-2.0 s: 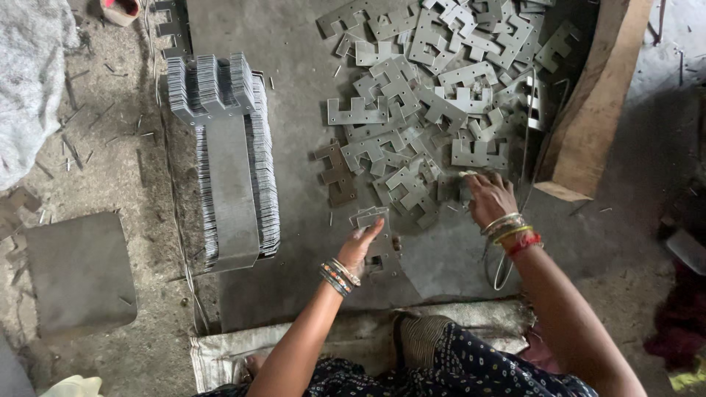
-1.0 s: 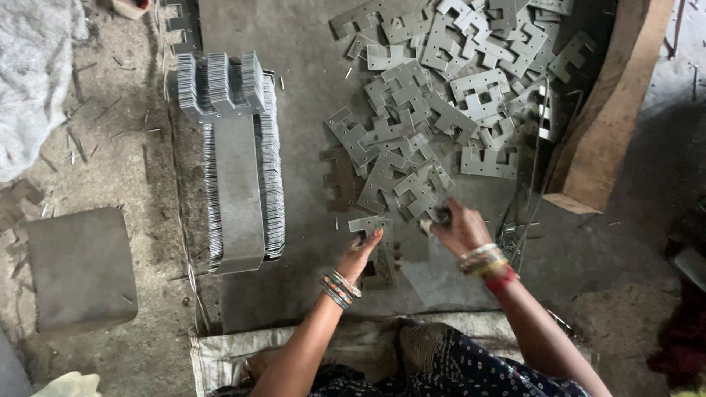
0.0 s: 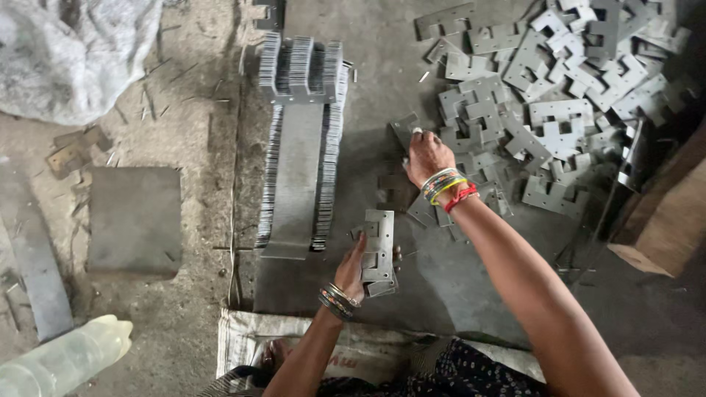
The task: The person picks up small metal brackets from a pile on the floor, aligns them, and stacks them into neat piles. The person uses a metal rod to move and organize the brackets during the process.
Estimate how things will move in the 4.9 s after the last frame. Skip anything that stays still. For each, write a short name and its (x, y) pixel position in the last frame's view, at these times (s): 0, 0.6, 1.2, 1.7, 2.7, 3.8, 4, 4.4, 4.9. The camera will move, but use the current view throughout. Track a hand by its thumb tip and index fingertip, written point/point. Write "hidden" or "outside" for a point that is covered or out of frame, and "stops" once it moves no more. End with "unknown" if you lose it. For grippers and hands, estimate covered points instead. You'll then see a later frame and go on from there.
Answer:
bunch of E-shaped metal brackets: (378, 253) (371, 248) (382, 252) (386, 253) (384, 259) (392, 263) stops
left hand: (360, 235)/(383, 236) (347, 225)/(378, 227) (377, 241)/(387, 239) (384, 243)/(387, 242) (373, 243)/(377, 241) (385, 244)/(402, 248) (382, 246)/(402, 251) (376, 244)/(402, 254) (383, 247)/(391, 253)
right hand: (409, 161)/(419, 141) (451, 212)/(424, 194) (457, 218)/(446, 194) (447, 232)/(462, 200) (464, 177)/(450, 158) (456, 221)/(472, 202) (448, 240)/(446, 219) (464, 218)/(465, 190) (472, 224)/(464, 201)

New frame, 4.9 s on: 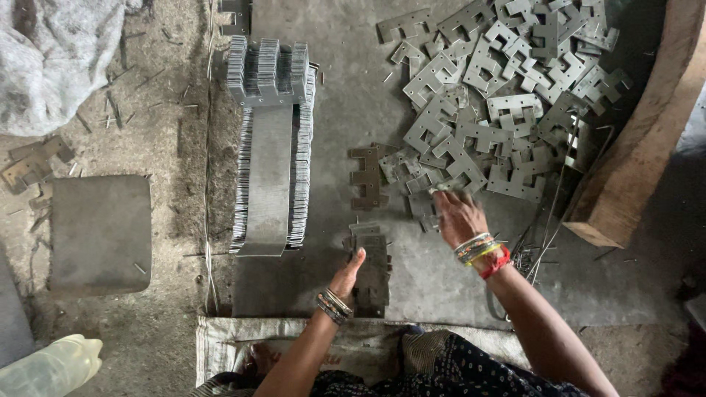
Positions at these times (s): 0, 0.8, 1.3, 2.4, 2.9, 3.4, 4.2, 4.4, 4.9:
bunch of E-shaped metal brackets: (370, 268) (367, 264) (357, 259) (352, 262) (337, 266) (330, 261) (446, 269) (447, 267) (434, 261)
rusty brown E-shaped bracket: (365, 179) (365, 179) (365, 179) (365, 179) (361, 180) (343, 242) hidden hidden hidden
left hand: (361, 249)/(370, 255) (343, 241)/(373, 248) (340, 249)/(368, 252) (337, 253)/(362, 248) (330, 260)/(346, 254) (309, 253)/(338, 250) (426, 264)/(430, 259) (432, 276)/(430, 253) (418, 245)/(420, 230)
right hand: (443, 219)/(434, 198) (457, 229)/(438, 212) (439, 248)/(431, 228) (450, 187)/(452, 171) (360, 185)/(376, 160) (377, 219)/(371, 202) (434, 291)/(460, 248) (442, 279)/(460, 252) (439, 279)/(465, 244)

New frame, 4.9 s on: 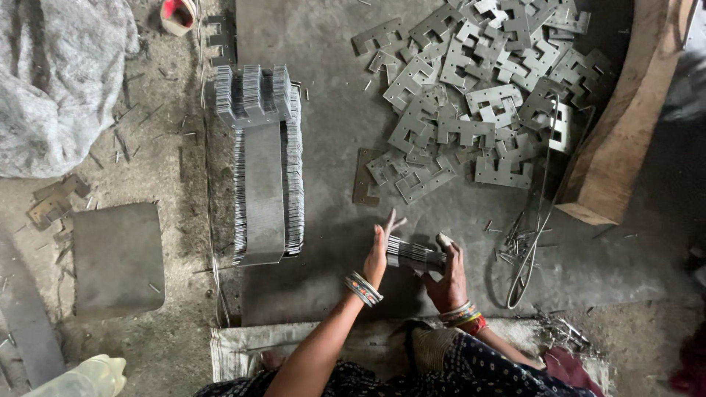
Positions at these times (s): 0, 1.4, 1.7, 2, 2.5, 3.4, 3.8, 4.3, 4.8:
bent metal rod: (543, 204) (543, 204) (543, 204) (543, 204) (543, 204) (560, 141) (512, 171) (469, 215) (477, 259)
bunch of E-shaped metal brackets: (416, 256) (381, 227) (267, 137) (251, 130) hidden hidden hidden hidden hidden
pile of loose metal brackets: (481, 99) (481, 99) (481, 99) (481, 99) (481, 99) (481, 99) (469, 85) (470, 103) (446, 106)
left hand: (397, 241)/(401, 228) (389, 240)/(373, 221) (282, 162)/(270, 129) (256, 146)/(237, 103) (389, 185)/(388, 155) (395, 193)/(388, 161) (396, 195)/(389, 163) stops
right hand: (423, 273)/(441, 236) (430, 280)/(455, 252) (432, 282)/(451, 255) (430, 281)/(443, 254) (526, 240)/(554, 221) (559, 134)/(578, 130) (494, 187)/(509, 179) (451, 244)/(468, 223) (448, 288)/(462, 275)

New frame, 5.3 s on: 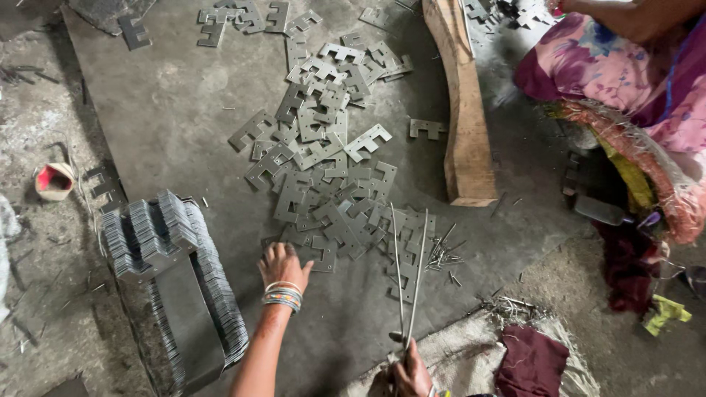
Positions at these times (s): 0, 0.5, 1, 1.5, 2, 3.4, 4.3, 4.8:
bent metal rod: (407, 314) (441, 200) (422, 229) (428, 227) stops
bunch of E-shaped metal brackets: hidden hidden hidden hidden (336, 300) (357, 302) (346, 316) (318, 352)
left hand: (311, 263)/(288, 244) (421, 320)/(417, 281) (355, 329)/(349, 292) (353, 299)/(330, 275) (334, 303)/(324, 307) (354, 300)/(348, 289) (336, 313)/(326, 305) (293, 309)/(331, 310)
right hand: (395, 356)/(396, 332) (437, 208)/(435, 208) (439, 274)/(440, 258) (392, 231)/(402, 205) (386, 261)/(398, 235) (360, 275)/(365, 255) (358, 306)/(356, 290) (335, 350)/(323, 346)

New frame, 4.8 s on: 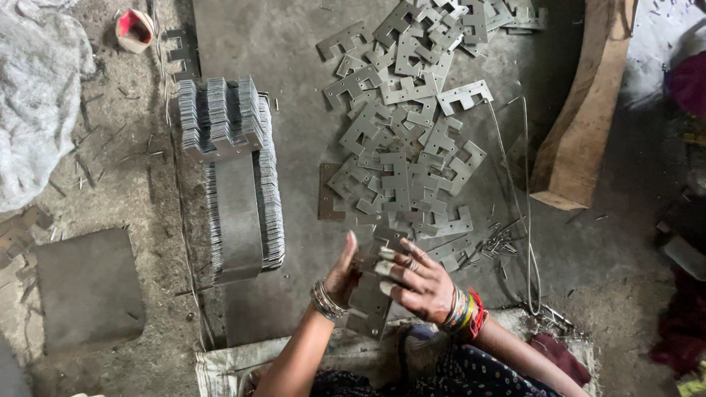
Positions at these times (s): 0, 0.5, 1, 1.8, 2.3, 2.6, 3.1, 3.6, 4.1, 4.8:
bunch of E-shaped metal brackets: (373, 287) (347, 253) (440, 250) (503, 338) (431, 226) (432, 231) (403, 252) (400, 265) (384, 258) (371, 274)
left hand: (354, 238)/(389, 251) (360, 248)/(358, 239) (451, 282)/(452, 253) (488, 341)/(510, 329) (456, 245)/(460, 237) (454, 241)/(456, 233) (415, 236)/(425, 240) (392, 236)/(412, 248) (386, 252)/(397, 248) (368, 256)/(377, 254)
right hand: (396, 291)/(388, 283) (402, 265)/(400, 245) (439, 212)/(450, 187) (428, 237)/(423, 220) (539, 354)/(540, 342) (488, 384)/(491, 359) (511, 340)/(504, 331) (468, 275)/(468, 253) (456, 269)/(440, 252) (415, 237)/(411, 213)

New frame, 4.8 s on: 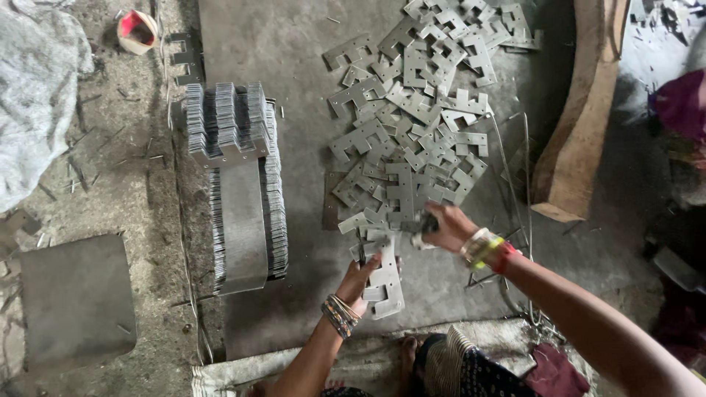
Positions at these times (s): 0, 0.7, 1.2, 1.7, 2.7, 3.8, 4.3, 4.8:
bunch of E-shaped metal brackets: (381, 273) (364, 263) (360, 262) (364, 263) (366, 273) stops
left hand: (379, 256)/(386, 254) (349, 239)/(373, 245) (354, 256)/(367, 249) (347, 239)/(373, 244) (369, 257)/(380, 258) (341, 246)/(379, 254) (353, 249)/(361, 246) (364, 262)/(363, 253)
right hand: (423, 237)/(419, 213) (416, 251)/(408, 242) (414, 204)/(407, 198) (442, 208)/(420, 200) (445, 213)/(431, 205) (419, 238)/(418, 220) (467, 206)/(454, 192) (429, 240)/(424, 228)

